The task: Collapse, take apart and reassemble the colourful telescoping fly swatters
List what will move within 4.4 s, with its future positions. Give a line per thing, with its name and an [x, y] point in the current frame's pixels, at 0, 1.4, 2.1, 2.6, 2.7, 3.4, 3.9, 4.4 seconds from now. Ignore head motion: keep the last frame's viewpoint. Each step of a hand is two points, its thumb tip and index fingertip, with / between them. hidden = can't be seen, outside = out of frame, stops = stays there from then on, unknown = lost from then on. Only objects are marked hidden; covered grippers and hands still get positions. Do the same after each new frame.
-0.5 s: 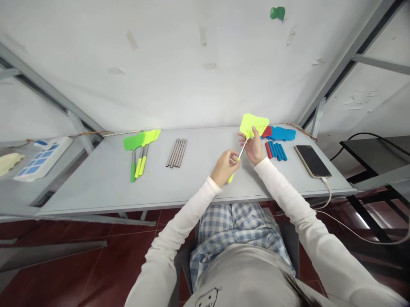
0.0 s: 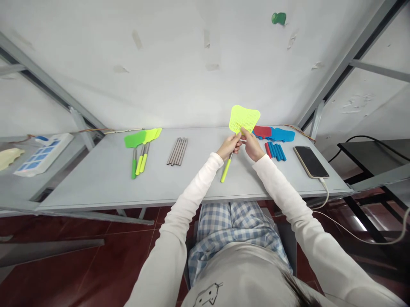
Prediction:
yellow swatter head: [244, 119] [271, 108] [269, 125] [265, 130] stops
yellow handle grip: [225, 171] [217, 197] [225, 180] [233, 164] [234, 158] [229, 147] [256, 143] hidden
telescoping metal rod: [233, 150] [226, 171] [216, 152] [216, 142] [217, 139] [218, 135] [200, 145] [187, 145]
left hand: [242, 131]/[243, 139] [238, 156]/[234, 166] [214, 140]/[215, 145] [207, 130]/[211, 140] [205, 125]/[210, 138] [221, 126]/[217, 137] [207, 138]/[203, 140] [190, 150]/[190, 144]
right hand: [242, 123]/[239, 133] [291, 84]/[279, 102] [265, 110]/[272, 118] [259, 119]/[260, 123] [249, 126]/[246, 133] [225, 145]/[231, 151] [253, 143]/[254, 147] [262, 143]/[260, 139]

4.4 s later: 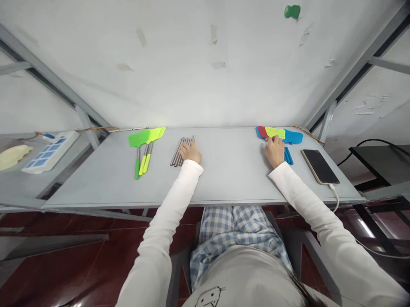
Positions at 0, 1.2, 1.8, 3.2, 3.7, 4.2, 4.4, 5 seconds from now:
yellow swatter head: [160, 132] [162, 132] [258, 123] [244, 122] [287, 94] [282, 129] [279, 133] [283, 133]
yellow handle grip: [147, 163] hidden [239, 181] [233, 185] [219, 196] [223, 192] [222, 189] [230, 149]
telescoping metal rod: [151, 148] hidden [248, 154] [239, 157] [229, 157] [221, 153] [220, 151] [214, 123]
left hand: [194, 151]/[194, 144] [160, 154]/[158, 151] [251, 162]/[246, 155] [246, 133]/[244, 139] [240, 138]/[237, 151] [221, 126]/[220, 143] [218, 123]/[218, 141] [200, 106]/[212, 113]
right hand: [269, 145]/[266, 141] [259, 146]/[256, 146] [261, 121]/[245, 127] [247, 115]/[241, 127] [292, 96]/[276, 104] [283, 129]/[298, 124] [285, 130]/[298, 125] [230, 152]/[233, 158]

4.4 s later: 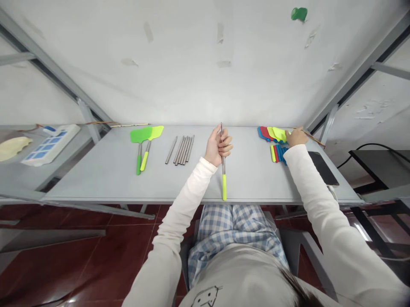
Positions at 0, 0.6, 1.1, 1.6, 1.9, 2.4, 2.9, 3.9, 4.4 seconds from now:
yellow handle grip: [224, 187] [233, 148] [239, 145] [242, 147] [238, 146] [243, 154] [263, 146] hidden hidden
telescoping metal rod: [223, 149] [219, 120] [224, 127] [228, 132] [222, 133] [201, 130] [203, 144] [189, 151] [189, 151]
left hand: [221, 122]/[221, 140] [204, 104]/[216, 111] [211, 115]/[221, 118] [216, 121]/[230, 119] [206, 127]/[219, 131] [185, 109]/[185, 122] [214, 143]/[210, 136] [169, 144]/[166, 140] unknown
right hand: [286, 132]/[299, 127] [232, 152]/[235, 157] [239, 148]/[240, 153] [241, 150]/[241, 154] [237, 149]/[237, 152] [241, 150]/[245, 160] [262, 148]/[263, 142] [263, 148]/[261, 146] [261, 147]/[258, 147]

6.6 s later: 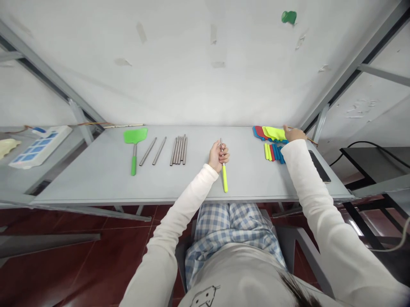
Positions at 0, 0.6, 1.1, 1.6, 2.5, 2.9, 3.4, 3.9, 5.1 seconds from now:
yellow handle grip: [225, 179] [222, 148] [220, 146] [227, 150] [235, 150] [236, 147] [225, 153] [249, 146] hidden
telescoping metal rod: [222, 153] [204, 134] [204, 135] [208, 135] [214, 134] [218, 133] [209, 139] [191, 147] [184, 146]
left hand: [222, 138]/[222, 148] [201, 124]/[201, 135] [195, 117]/[197, 132] [197, 116]/[198, 129] [202, 121]/[211, 116] [210, 123]/[215, 129] [206, 124]/[204, 135] [190, 126]/[185, 133] [185, 148]/[192, 144]

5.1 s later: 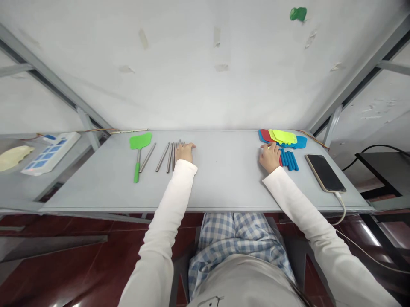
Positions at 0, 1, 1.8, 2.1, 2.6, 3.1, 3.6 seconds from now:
green swatter head: [140, 141] [144, 140] [252, 132] [236, 132] [243, 136] [244, 137] [249, 134]
green handle grip: [136, 173] hidden [242, 178] [236, 177] [238, 183] [243, 191] [234, 181]
telescoping metal rod: [188, 152] [198, 158] stops
telescoping metal rod: [138, 156] [138, 153] [247, 155] [236, 154] [240, 159] [242, 164] [241, 158]
left hand: [189, 154]/[196, 148] [142, 159]/[136, 159] [252, 156]/[251, 158] [237, 142]/[241, 147] [242, 147]/[243, 152] [244, 153]/[245, 159] [243, 143]/[245, 148]
right hand: [264, 154]/[262, 149] [259, 151]/[257, 148] [253, 137]/[245, 146] [235, 138]/[239, 147] [249, 134]/[248, 145] stops

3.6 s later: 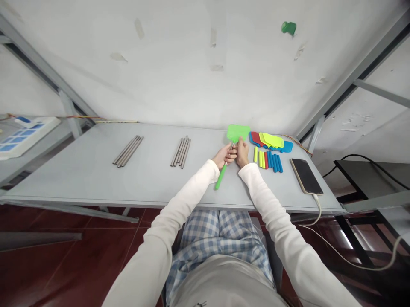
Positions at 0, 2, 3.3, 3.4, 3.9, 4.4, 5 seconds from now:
green swatter head: [238, 133] [258, 122] [270, 138] stops
green handle grip: [220, 177] [217, 210] [222, 172] [223, 165] [226, 146] [224, 146] [234, 152]
telescoping metal rod: [229, 156] [221, 176] [202, 145] [200, 140] [210, 132] [208, 137] [181, 138]
left hand: [234, 142]/[234, 147] [226, 147]/[222, 157] [190, 122]/[191, 133] [186, 117]/[189, 128] [195, 115]/[201, 116] [200, 124]/[202, 134] [184, 112]/[175, 121]
right hand: [242, 133]/[239, 146] [252, 118]/[254, 127] [273, 139]/[274, 139] [253, 140]/[251, 144] [228, 146]/[229, 153] [227, 147]/[228, 153] [236, 151]/[235, 157]

